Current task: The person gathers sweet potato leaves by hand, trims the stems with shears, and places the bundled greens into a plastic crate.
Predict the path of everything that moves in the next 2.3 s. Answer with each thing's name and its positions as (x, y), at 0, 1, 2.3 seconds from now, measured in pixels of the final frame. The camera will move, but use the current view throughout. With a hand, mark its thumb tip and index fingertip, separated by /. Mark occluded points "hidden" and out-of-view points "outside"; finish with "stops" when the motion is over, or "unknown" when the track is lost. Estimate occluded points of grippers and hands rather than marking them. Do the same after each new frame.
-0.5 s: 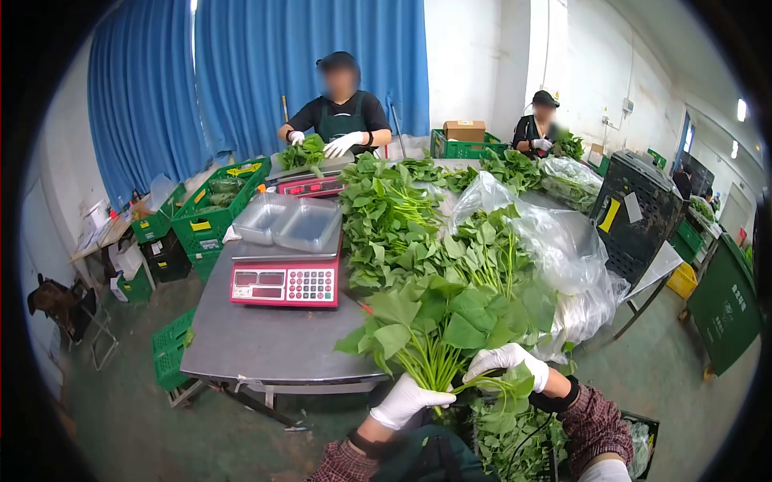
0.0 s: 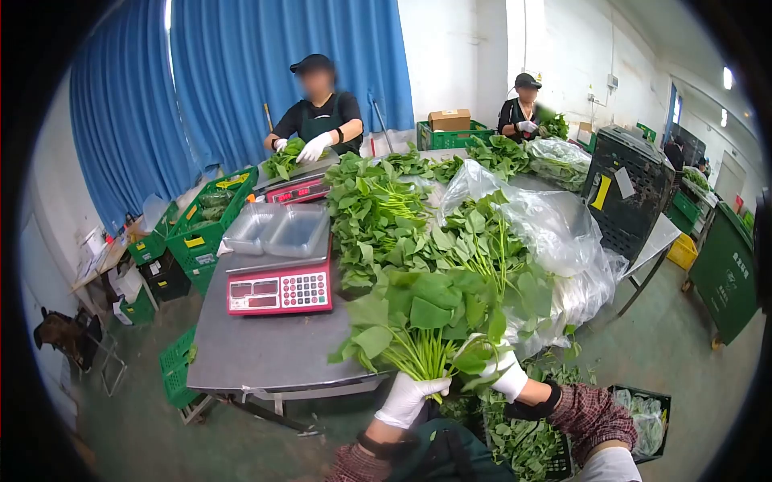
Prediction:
bunch of sweet potato leaves: (422, 323) (397, 320) (386, 323)
left hand: (447, 378)/(443, 366) (438, 361)/(435, 357) (419, 359)/(417, 358)
right hand: (464, 367)/(460, 357) (496, 392)/(490, 379) (511, 395)/(511, 382)

